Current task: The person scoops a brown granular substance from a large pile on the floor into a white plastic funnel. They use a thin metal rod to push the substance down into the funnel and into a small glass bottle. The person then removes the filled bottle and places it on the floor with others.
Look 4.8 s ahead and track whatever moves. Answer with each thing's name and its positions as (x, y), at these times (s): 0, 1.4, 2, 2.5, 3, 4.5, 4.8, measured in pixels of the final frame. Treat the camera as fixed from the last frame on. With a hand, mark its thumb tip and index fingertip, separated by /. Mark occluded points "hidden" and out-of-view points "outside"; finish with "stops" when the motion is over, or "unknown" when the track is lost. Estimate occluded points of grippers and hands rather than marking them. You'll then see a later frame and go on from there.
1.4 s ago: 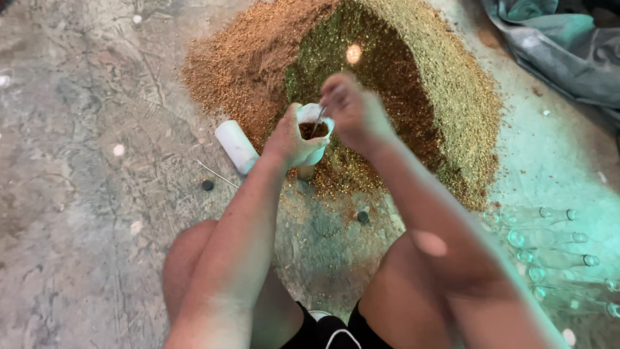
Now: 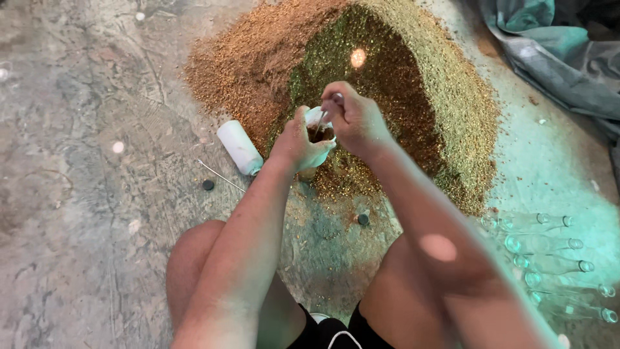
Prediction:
thin metal rod: (323, 118) (344, 103) (332, 116) (333, 114) (327, 114) (335, 115) (332, 115)
right hand: (332, 102)/(326, 101) (352, 92)/(352, 85) (345, 102)/(342, 101) (346, 93)/(342, 90) (340, 97)/(340, 92) (344, 97)/(339, 97) (341, 101)/(338, 99)

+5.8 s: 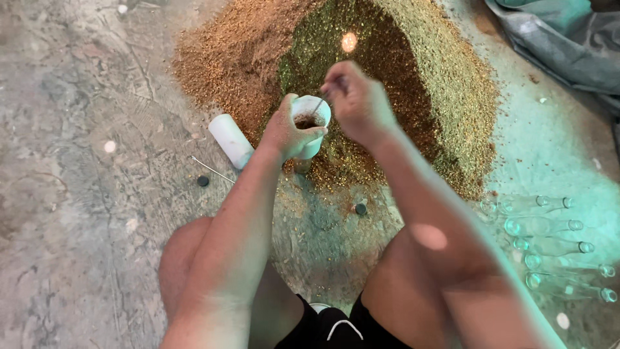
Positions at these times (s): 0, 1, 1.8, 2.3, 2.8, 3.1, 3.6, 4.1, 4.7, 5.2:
thin metal rod: (321, 102) (317, 107) (312, 110) (313, 108) (321, 104) (313, 111) (313, 111) (316, 104) (310, 112) (314, 109)
right hand: (334, 88)/(328, 87) (327, 88)/(321, 83) (320, 95)/(316, 94) (320, 94)/(319, 90) (333, 88)/(328, 87) (321, 100)/(314, 96) (317, 96)/(312, 93) (325, 86)/(319, 82) (315, 93)/(307, 88) (320, 86)/(314, 81)

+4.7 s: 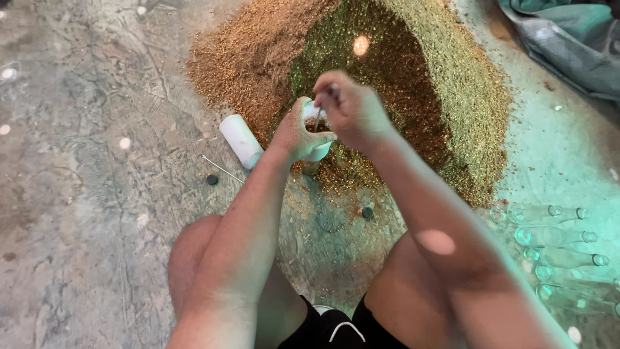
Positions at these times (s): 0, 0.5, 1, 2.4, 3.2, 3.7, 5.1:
thin metal rod: (320, 113) (324, 110) (329, 100) (336, 106) (316, 118) (325, 114) (333, 104)
right hand: (325, 95)/(318, 90) (330, 88)/(325, 83) (343, 75)/(334, 70) (338, 95)/(337, 91) (313, 106)/(313, 104) (333, 91)/(329, 87) (341, 87)/(333, 82)

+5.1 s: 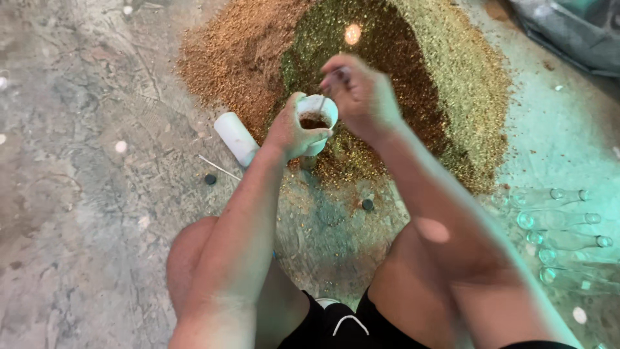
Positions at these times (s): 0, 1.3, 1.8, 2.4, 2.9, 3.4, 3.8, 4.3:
thin metal rod: (324, 99) (331, 101) (313, 110) (323, 104) (313, 120) (315, 112) (316, 110) (329, 105)
right hand: (331, 82)/(323, 77) (336, 82)/(330, 75) (318, 85)/(310, 80) (325, 86)/(321, 83) (316, 110)/(309, 107) (320, 96)/(314, 94) (321, 95)/(316, 89) (343, 64)/(337, 59)

